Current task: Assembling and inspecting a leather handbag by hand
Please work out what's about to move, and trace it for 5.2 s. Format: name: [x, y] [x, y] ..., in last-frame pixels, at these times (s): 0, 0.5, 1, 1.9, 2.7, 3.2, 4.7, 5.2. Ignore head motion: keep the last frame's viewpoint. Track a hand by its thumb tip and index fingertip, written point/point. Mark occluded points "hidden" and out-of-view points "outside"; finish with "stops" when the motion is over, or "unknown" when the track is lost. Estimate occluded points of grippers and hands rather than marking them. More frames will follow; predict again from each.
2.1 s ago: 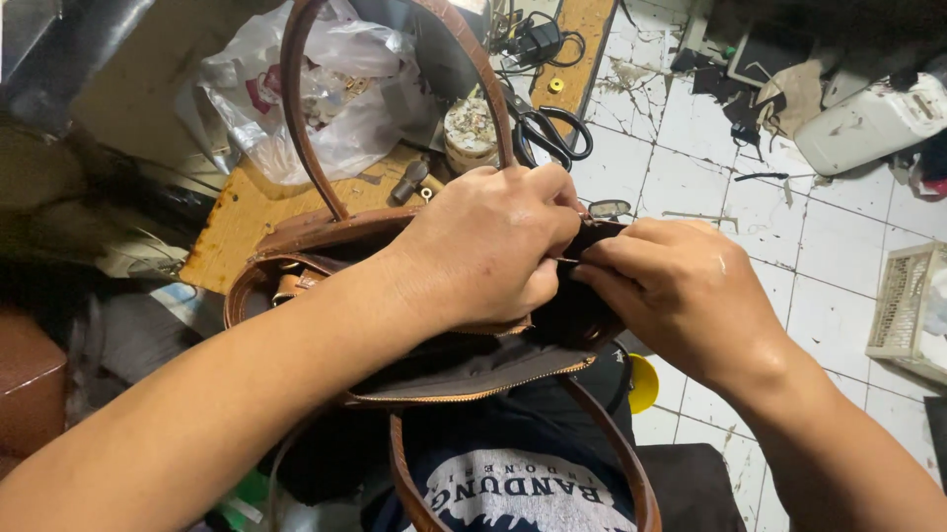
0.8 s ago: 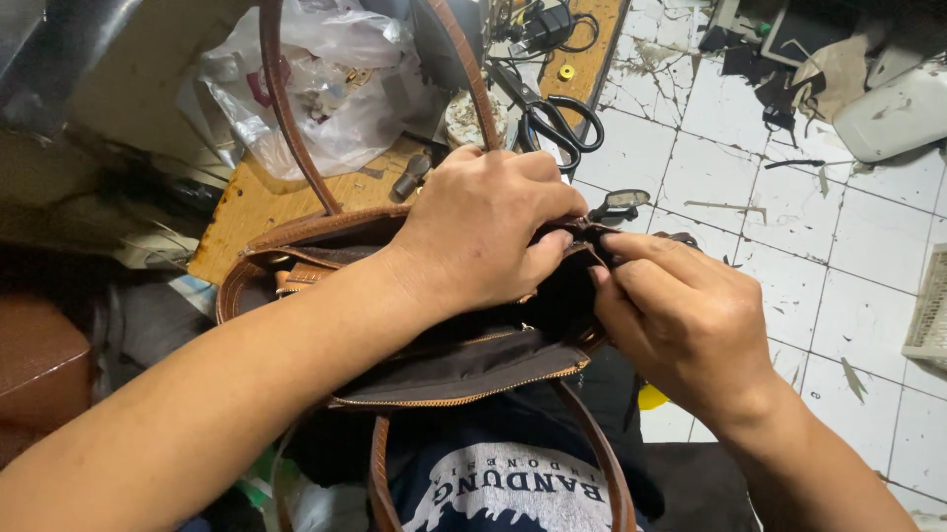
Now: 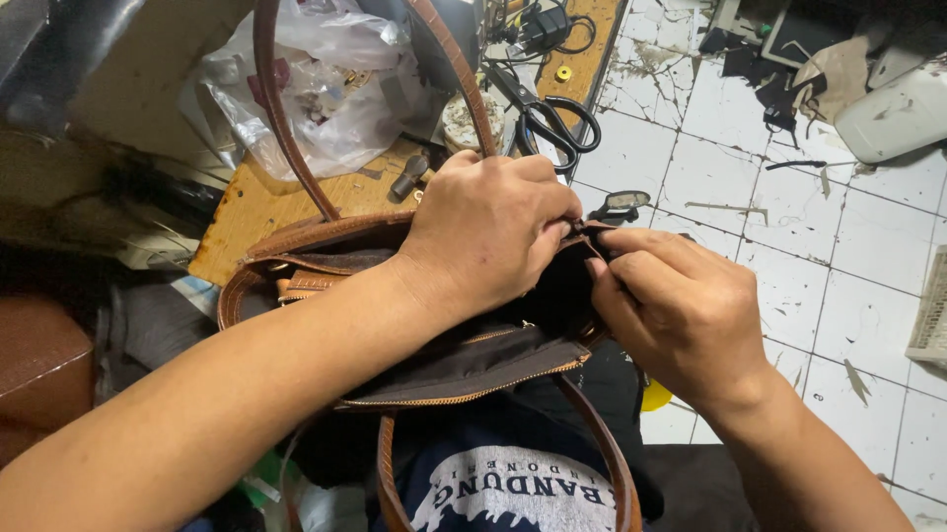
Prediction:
left hand: [569, 226]/[572, 218] [568, 226]/[570, 214] [568, 228]/[570, 218] [578, 238]/[574, 227] [572, 229]/[569, 226] [578, 245]/[573, 228] [582, 228]/[566, 225] [593, 230]/[569, 227]
right hand: [600, 261]/[615, 285] [600, 264]/[627, 292] [594, 255]/[619, 283] [595, 240]/[621, 280] [599, 233]/[623, 273] [602, 230]/[625, 271] [619, 235]/[626, 252] [619, 239]/[627, 254]

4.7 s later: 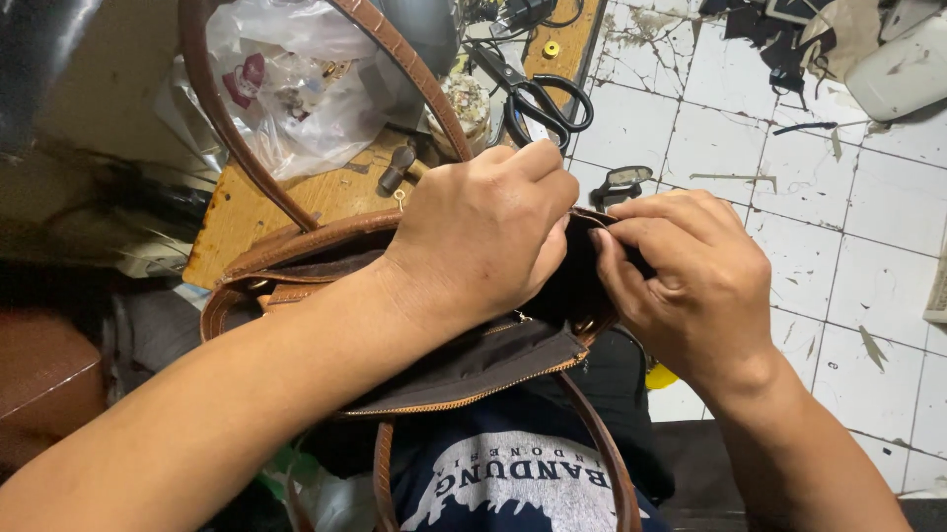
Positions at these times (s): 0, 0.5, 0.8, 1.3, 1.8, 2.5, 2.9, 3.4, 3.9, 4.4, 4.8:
brown leather handbag: [422, 315] [422, 317] [424, 316] [425, 314] [431, 307] [424, 305] [432, 301] [413, 304] [409, 297] [390, 300] [404, 303]
left hand: [562, 219]/[545, 217] [574, 221]/[549, 219] [566, 221]/[553, 219] [567, 223]/[561, 219] [511, 280]/[500, 234] [256, 335]/[231, 270] [215, 310]/[210, 276] [206, 293]/[208, 281] [212, 287]/[209, 251] [280, 288]/[269, 248] [394, 280]/[397, 248]
right hand: [602, 226]/[609, 242] [601, 229]/[611, 245] [602, 228]/[613, 248] [601, 226]/[616, 247] [603, 225]/[614, 239] [608, 203]/[629, 216] [641, 196]/[654, 212] [626, 193]/[636, 212] [643, 185]/[707, 120] [678, 169]/[733, 227] [641, 196]/[704, 250]

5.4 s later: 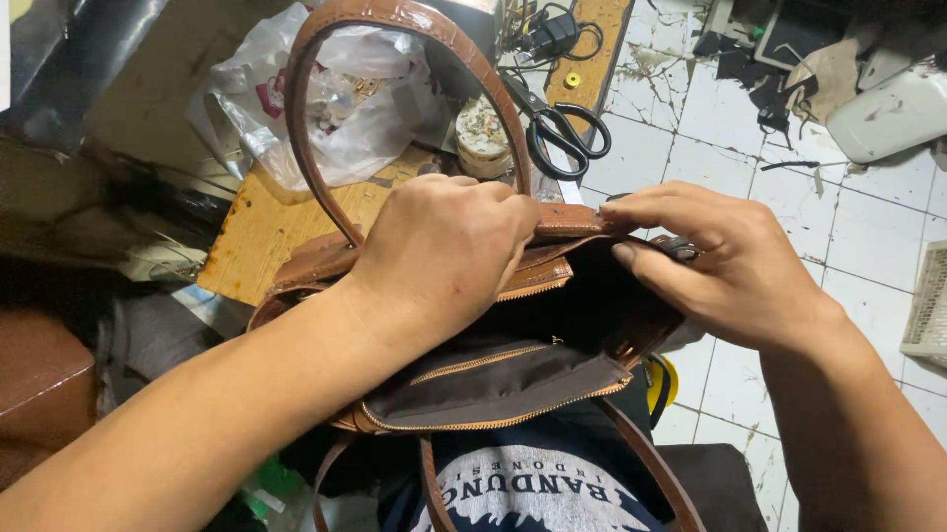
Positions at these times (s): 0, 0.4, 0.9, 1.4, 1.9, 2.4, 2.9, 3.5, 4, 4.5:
left hand: [522, 226]/[511, 239] [527, 221]/[524, 216] [493, 229]/[480, 231] [487, 219]/[483, 217] [485, 240]/[459, 222] [463, 225]/[467, 210] [478, 222]/[478, 223] [490, 225]/[486, 224] [487, 217]/[486, 228] [488, 217]/[487, 229]
right hand: [620, 252]/[603, 218] [578, 221]/[560, 202] [566, 219]/[578, 231] [554, 215]/[579, 221] [541, 217]/[557, 217] [527, 224]/[553, 217] [529, 226]/[561, 223] [608, 245]/[598, 214] [607, 237]/[603, 220] [603, 231]/[601, 220]

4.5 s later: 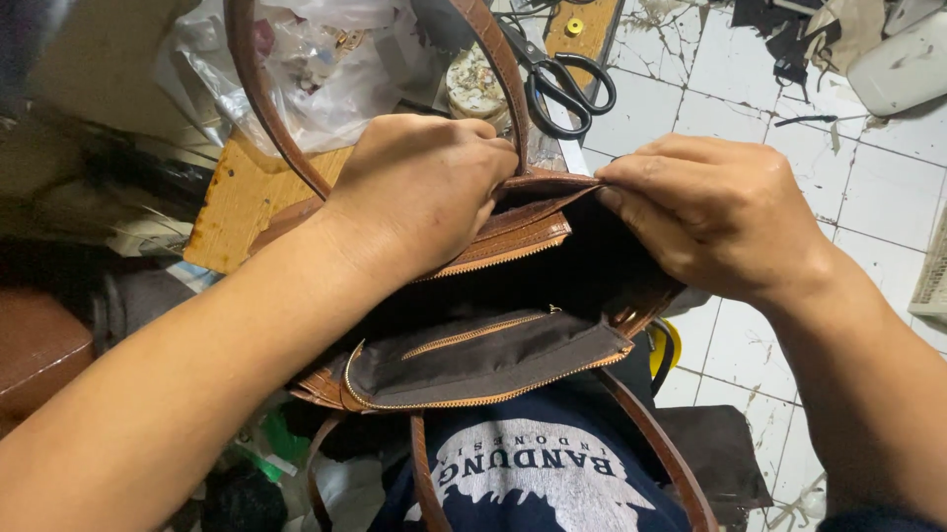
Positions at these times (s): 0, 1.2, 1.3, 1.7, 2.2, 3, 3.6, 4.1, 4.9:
brown leather handbag: [473, 287] [475, 291] [476, 290] [474, 290] [478, 289] [472, 291] [457, 288] [446, 291] [459, 293]
left hand: [479, 180]/[478, 193] [474, 189]/[482, 202] [477, 189]/[483, 200] [485, 189]/[483, 198] [484, 181]/[481, 194] [482, 179]/[486, 190] [368, 213]/[417, 167] [258, 273]/[255, 230] [257, 282]/[262, 258]
right hand: [605, 192]/[603, 180] [587, 193]/[585, 177] [587, 190]/[585, 177] [580, 187]/[580, 186] [612, 212]/[616, 177] [576, 195]/[570, 174] [580, 187]/[575, 180] [589, 195]/[585, 185] [624, 191]/[613, 176]

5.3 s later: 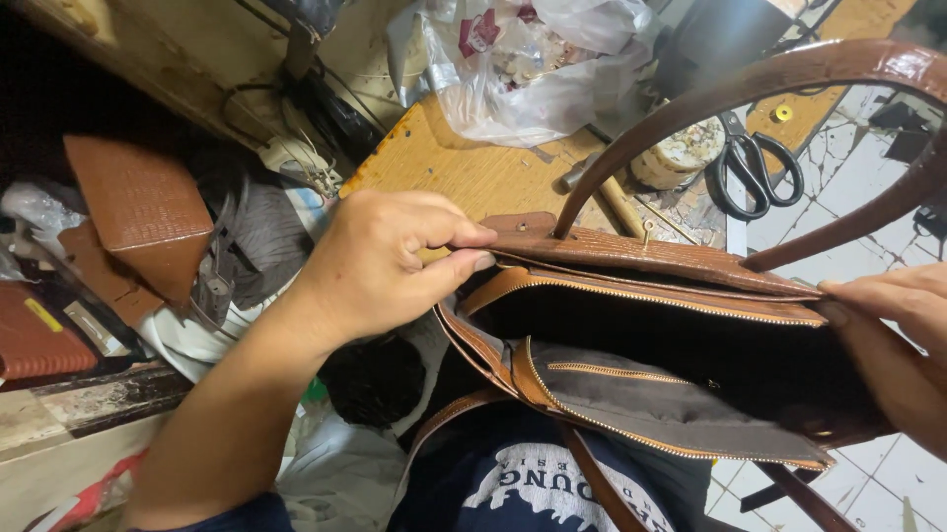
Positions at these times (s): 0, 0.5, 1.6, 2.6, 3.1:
brown leather handbag: [648, 338] [643, 336] [662, 335] [678, 343] [684, 344]
left hand: [487, 255]/[494, 244] [491, 245]/[493, 240] [490, 239]/[489, 235] [642, 274]/[635, 287] [667, 280]/[645, 293]
right hand: [835, 310]/[829, 289] [807, 347]/[862, 251] [687, 362]/[657, 321] [741, 341]/[722, 330] [738, 342]/[725, 331]

